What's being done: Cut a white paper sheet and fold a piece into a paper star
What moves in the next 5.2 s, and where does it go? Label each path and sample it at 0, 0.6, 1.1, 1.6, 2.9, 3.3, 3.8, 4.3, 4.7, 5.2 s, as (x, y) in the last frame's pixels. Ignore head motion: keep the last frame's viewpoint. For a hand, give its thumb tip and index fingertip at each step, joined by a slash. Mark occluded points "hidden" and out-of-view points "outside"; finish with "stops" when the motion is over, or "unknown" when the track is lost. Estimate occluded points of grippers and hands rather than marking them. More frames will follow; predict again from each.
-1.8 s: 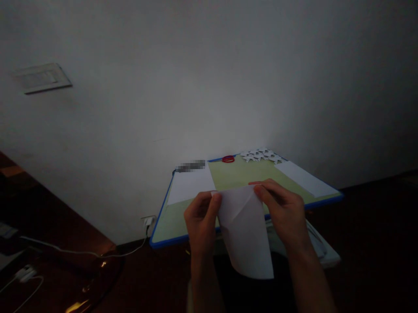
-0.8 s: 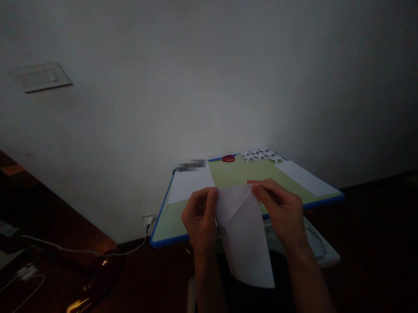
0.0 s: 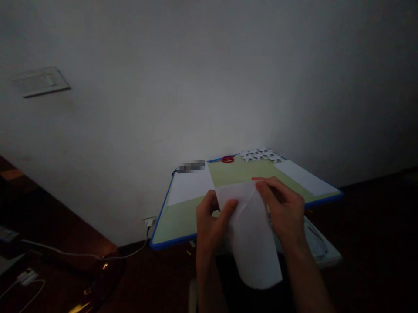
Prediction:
folded white paper: (251, 233) (248, 222) (233, 205) (232, 203) (243, 190) (244, 192) (232, 202) (254, 223) (255, 229) (256, 230)
left hand: (236, 200)/(231, 201) (235, 203)/(233, 211) (213, 189)/(213, 200) (213, 188)/(212, 198) (241, 201)/(241, 204) (231, 199)/(224, 188) (208, 210)/(210, 211) (226, 207)/(223, 222) (230, 207)/(224, 222) (231, 203)/(230, 211)
right hand: (256, 183)/(252, 185) (264, 180)/(260, 181) (244, 197)/(241, 179) (243, 195)/(240, 180) (256, 183)/(258, 177) (255, 184)/(260, 175) (256, 207)/(253, 207) (264, 196)/(264, 198) (271, 188)/(271, 195) (268, 186)/(267, 199)

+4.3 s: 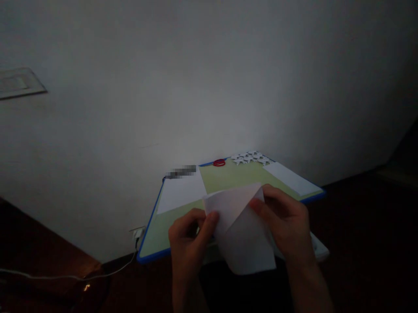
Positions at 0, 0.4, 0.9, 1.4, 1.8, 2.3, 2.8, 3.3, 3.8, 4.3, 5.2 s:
folded white paper: (241, 228) (242, 235) (243, 236) (240, 238) (239, 237) (237, 242) (242, 249) (235, 242) (239, 234) (230, 229) (228, 235)
left hand: (213, 213)/(211, 229) (218, 213)/(213, 229) (218, 209)/(218, 217) (213, 205)/(211, 217) (211, 204)/(207, 219) (207, 205)/(207, 221) (202, 202)/(209, 208) (202, 199)/(206, 208) (218, 203)/(218, 218) (201, 198)/(199, 220) (199, 202)/(204, 205)
right hand: (250, 200)/(250, 202) (256, 192)/(257, 199) (254, 190)/(253, 203) (247, 194)/(248, 199) (246, 194)/(248, 202) (243, 198)/(244, 207) (244, 197)/(244, 203) (241, 198)/(242, 201) (250, 188)/(247, 192) (236, 201)/(238, 198) (235, 205)/(236, 205)

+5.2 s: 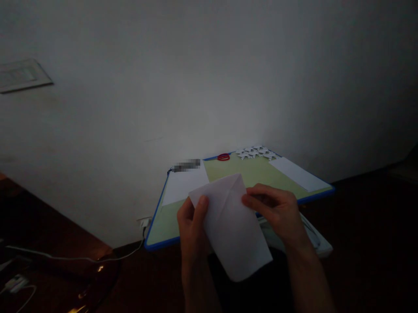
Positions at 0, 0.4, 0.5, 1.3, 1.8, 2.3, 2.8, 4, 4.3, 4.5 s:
folded white paper: (233, 228) (231, 217) (232, 224) (239, 239) (241, 230) (242, 230) (233, 216) (238, 212) (245, 213) (244, 223)
left hand: (204, 194)/(209, 198) (208, 194)/(208, 201) (203, 194)/(206, 207) (201, 192)/(207, 204) (208, 193)/(215, 204) (218, 194)/(216, 207) (207, 188)/(205, 201) (218, 202)/(218, 201) (225, 203)/(222, 198) (218, 200)/(217, 199)
right hand: (241, 199)/(242, 199) (239, 202)/(241, 203) (239, 202)/(241, 203) (241, 195)/(243, 195) (250, 186)/(251, 191) (253, 184)/(254, 189) (238, 201)/(240, 199) (257, 194)/(257, 191) (263, 187)/(263, 190) (258, 191)/(260, 194)

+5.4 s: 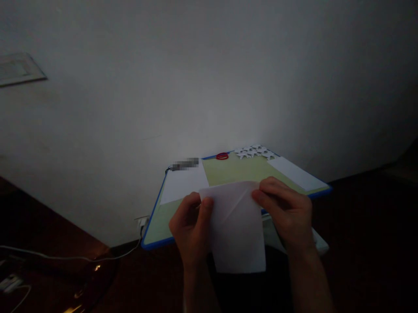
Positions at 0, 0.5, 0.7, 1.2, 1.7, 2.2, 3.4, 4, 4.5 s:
folded white paper: (236, 227) (238, 242) (237, 240) (236, 231) (234, 218) (235, 223) (242, 212) (237, 225) (236, 218)
left hand: (208, 196)/(208, 201) (198, 193)/(204, 203) (197, 193)/(204, 203) (200, 191)/(205, 200) (201, 190)/(209, 198) (206, 189)/(210, 202) (225, 198)/(228, 206) (233, 205)/(234, 218) (229, 209)/(231, 220)
right hand: (252, 195)/(253, 198) (245, 195)/(244, 199) (245, 195)/(243, 199) (246, 195)/(242, 196) (249, 190)/(248, 194) (251, 187)/(250, 189) (259, 186)/(263, 163) (233, 202)/(237, 202) (248, 171)/(252, 174)

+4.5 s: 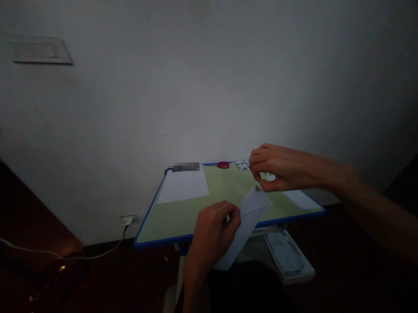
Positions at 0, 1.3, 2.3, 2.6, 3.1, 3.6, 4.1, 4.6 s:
folded white paper: (243, 223) (246, 206) (250, 207) (243, 214) (227, 203) (239, 190) (242, 204) (247, 216)
left hand: (237, 213)/(238, 224) (221, 211)/(225, 216) (236, 204)/(235, 201) (226, 199)/(228, 203) (211, 190)/(204, 184) (245, 201)/(227, 177) (229, 197)/(224, 194) (232, 200)/(230, 194)
right hand: (260, 179)/(263, 183) (245, 176)/(246, 179) (243, 173)/(245, 180) (250, 160)/(253, 163) (237, 196)/(237, 205) (244, 193)/(239, 195) (244, 199)/(242, 191) (254, 200)/(251, 198)

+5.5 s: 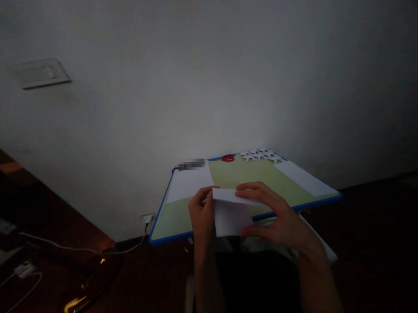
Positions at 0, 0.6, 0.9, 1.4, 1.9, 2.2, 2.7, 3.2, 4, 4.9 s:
folded white paper: (233, 211) (250, 212) (241, 212) (237, 197) (244, 207) (243, 208) (245, 208) (245, 209) (245, 210) (248, 213)
left hand: (214, 192)/(219, 190) (238, 208)/(237, 202) (229, 199)/(227, 192) (223, 190)/(225, 187) (230, 191)/(228, 187) (226, 188)/(227, 186) (227, 188)/(222, 178) (231, 189)/(226, 183) (233, 190)/(226, 183) (222, 200)/(236, 199)
right hand: (241, 228)/(236, 196) (267, 190)/(263, 188) (257, 202)/(251, 199) (244, 201)/(238, 196) (249, 192)/(244, 184) (254, 186)/(251, 181) (256, 189)/(254, 182) (255, 189)/(254, 184) (256, 190)/(254, 186) (261, 192)/(261, 193)

